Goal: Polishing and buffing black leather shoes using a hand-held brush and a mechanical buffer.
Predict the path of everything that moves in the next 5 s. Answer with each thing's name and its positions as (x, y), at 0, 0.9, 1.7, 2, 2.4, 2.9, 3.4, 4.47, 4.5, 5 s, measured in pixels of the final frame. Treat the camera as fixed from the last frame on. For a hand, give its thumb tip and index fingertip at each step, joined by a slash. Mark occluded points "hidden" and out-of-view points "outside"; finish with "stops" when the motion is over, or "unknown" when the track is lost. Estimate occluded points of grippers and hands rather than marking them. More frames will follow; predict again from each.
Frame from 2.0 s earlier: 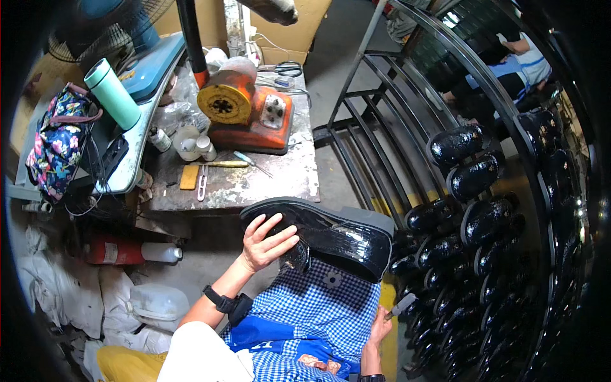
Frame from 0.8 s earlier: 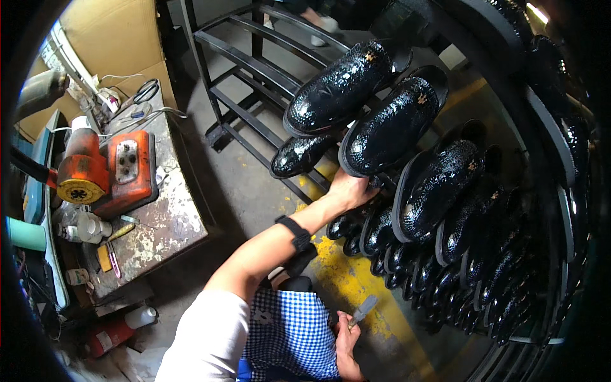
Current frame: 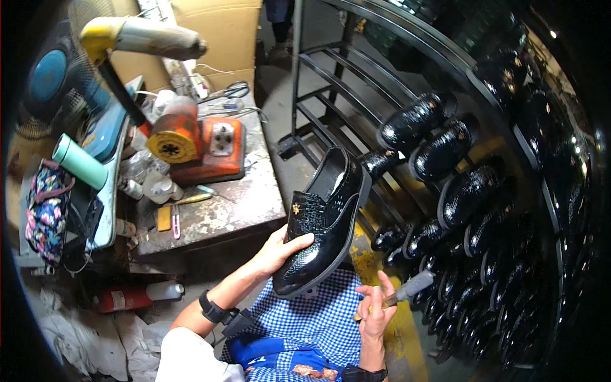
wooden-handled brush with gray head: (403, 291) (334, 182) (271, 99) (278, 103) (271, 108) (255, 89) (298, 152) (411, 245) (411, 248) (390, 229)
glossy black leather loafer: (322, 222) (259, 156) (216, 86) (220, 91) (235, 88) (228, 83) (251, 116) (400, 199) stops
left hand: (313, 237)/(316, 228) (309, 279)/(302, 261) (316, 277)/(311, 262) (316, 277)/(312, 263) (321, 278)/(313, 266) (318, 279)/(314, 265) (315, 278)/(312, 263) (301, 279)/(301, 264) (303, 279)/(303, 264) (311, 230)/(306, 214)
right hand: (375, 289)/(379, 274) (316, 187)/(305, 194) (258, 95)/(252, 103) (260, 105)/(253, 112) (252, 126)/(271, 95) (241, 110)/(263, 78) (278, 161)/(300, 128) (392, 231)/(394, 231) (392, 238)/(394, 237) (377, 242)/(377, 242)

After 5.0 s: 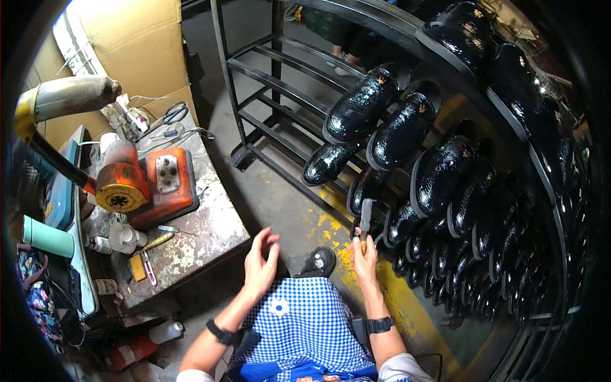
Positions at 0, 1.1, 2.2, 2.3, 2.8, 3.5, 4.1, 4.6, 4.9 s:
wooden-handled brush with gray head: (365, 223) (351, 226) (120, 241) (119, 241) (110, 255) (193, 371) (191, 359) stops
glossy black leather loafer: (328, 162) (236, 280) (198, 348) (198, 347) (176, 347) (167, 366) (170, 369) (172, 367) (171, 363)
left hand: (279, 246)/(271, 230) (208, 295)/(214, 292) (199, 366)/(203, 364) (199, 365)/(203, 363) (184, 368)/(192, 365) outside/(181, 375) outside/(183, 375) outside/(194, 381) outside/(195, 380)
right hand: (354, 239)/(354, 239) (342, 272)/(350, 238) (126, 245)/(130, 245) (130, 248)/(131, 246) (135, 277)/(132, 263) (217, 371)/(203, 367) (219, 370)/(210, 362) (224, 368)/(213, 360) (225, 373)/(213, 366)

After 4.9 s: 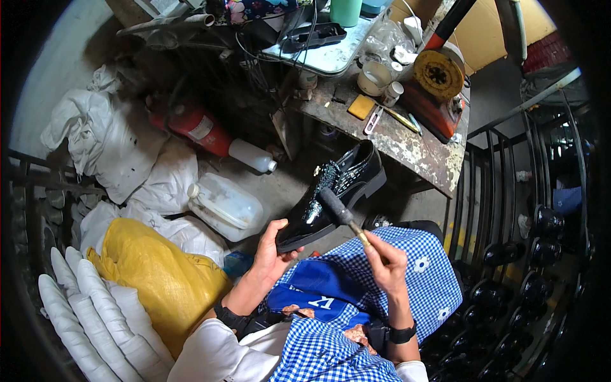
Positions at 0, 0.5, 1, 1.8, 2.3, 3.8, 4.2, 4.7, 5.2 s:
wooden-handled brush with gray head: (345, 215) (344, 227) (348, 227) (348, 237) (333, 239) (329, 247) (332, 247) stops
glossy black leather loafer: (329, 197) (328, 206) (332, 212) (335, 212) (327, 205) (328, 211) (339, 212) (345, 208) (333, 202)
left hand: (280, 220)/(291, 227) (279, 224)/(290, 230) (279, 224)/(288, 234) (288, 227)/(298, 226) (299, 240)/(285, 209) (299, 239)/(288, 215) (290, 229)/(299, 229) (290, 224)/(299, 234) (308, 242)/(291, 208)
right hand: (363, 256)/(362, 241) (365, 260)/(365, 245) (373, 260)/(368, 245) (371, 264)/(369, 252) (365, 264)/(364, 250) (364, 269)/(363, 255) (361, 274)/(360, 259) stops

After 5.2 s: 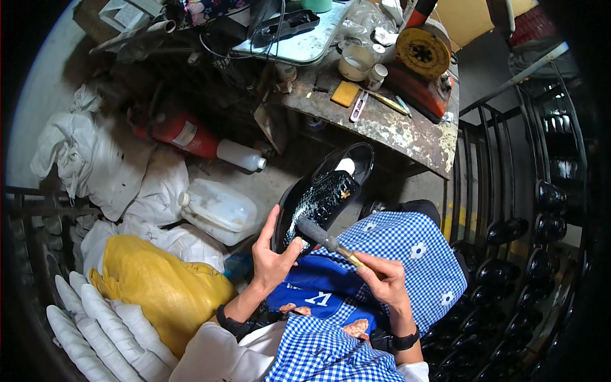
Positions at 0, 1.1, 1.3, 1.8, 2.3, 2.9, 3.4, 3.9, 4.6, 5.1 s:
wooden-handled brush with gray head: (329, 243) (356, 211) (351, 220) (367, 217) (373, 216) (336, 242) (365, 230) (471, 269) (447, 295) (458, 293)
glossy black leather loafer: (323, 197) (327, 200) (325, 205) (336, 202) (344, 202) (351, 197) (362, 201) (470, 202) (508, 200) (508, 200)
glossy black leather loafer: (507, 231) (507, 231) (507, 231) (507, 231) (507, 231) (507, 231) (507, 231) (507, 231) (507, 231) (493, 253)
left hand: (300, 241)/(279, 207) (305, 245)/(290, 209) (294, 235)/(278, 205) (286, 224)/(296, 215) (285, 222)/(292, 229) (308, 235)/(298, 201) (320, 242)/(307, 199) (429, 204)/(422, 173) (495, 204)/(506, 186) (489, 247)/(495, 231)
right hand: (362, 268)/(359, 254) (378, 244)/(378, 231) (374, 249)/(374, 236) (379, 256)/(379, 242) (382, 250)/(386, 235) (374, 264)/(373, 249) (396, 257)/(401, 242) (452, 289)/(456, 280) (433, 303)/(433, 299) (446, 304)/(447, 297)

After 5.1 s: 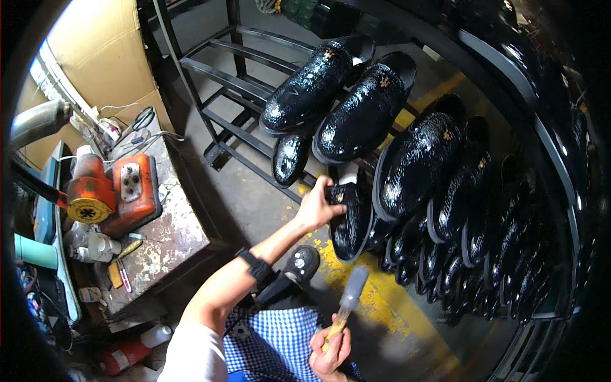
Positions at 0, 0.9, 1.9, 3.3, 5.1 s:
wooden-handled brush with gray head: (347, 304) (396, 313) (378, 297) (391, 321) (335, 315)
glossy black leather loafer: (348, 215) (326, 270) (333, 183) stops
glossy black leather loafer: (380, 232) (380, 232) hidden (345, 320) (127, 162)
left hand: (343, 208)/(332, 185) (305, 324)/(308, 314) (376, 183)/(376, 171) (316, 341)/(299, 345) (121, 149)/(115, 146)
right hand: (335, 334)/(336, 321) (377, 327)/(378, 320) (363, 316)/(361, 314) (361, 325)/(359, 319) (302, 311)/(303, 300)

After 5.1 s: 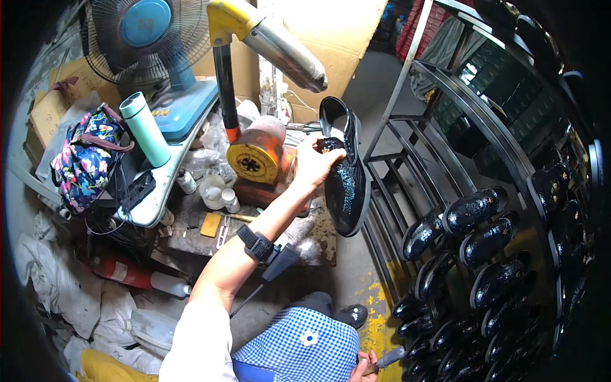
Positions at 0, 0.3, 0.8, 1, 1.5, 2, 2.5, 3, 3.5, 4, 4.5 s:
wooden-handled brush with gray head: (384, 361) (385, 359) (387, 356) (387, 355) (388, 353) (387, 354) (425, 345) outside (446, 349) (443, 367) (428, 376)
glossy black leather loafer: (344, 167) (338, 164) (339, 154) (341, 151) (346, 148) (343, 145) (378, 275) (421, 347) (438, 327) (441, 302) (441, 302)
glossy black leather loafer: hidden hidden hidden hidden hidden hidden hidden (451, 334) (451, 334) (451, 334) (436, 352)
left hand: (342, 153)/(334, 145) (337, 151)/(329, 142) (324, 140)/(321, 132) (325, 136)/(321, 129) (328, 131)/(326, 127) (323, 134)/(324, 131) (353, 271)/(355, 255) (395, 353)/(405, 322) (361, 352)/(372, 345) (359, 349)/(368, 345) (358, 348)/(367, 344)
right hand: (362, 347)/(366, 341) (364, 356)/(364, 350) (364, 357)/(362, 351) (365, 357)/(362, 351) (365, 356)/(361, 351) (365, 355)/(361, 351) (396, 348)/(399, 332) (382, 377)/(411, 368) (431, 336)/(437, 335) (438, 349)/(433, 352) (421, 371)/(412, 363)

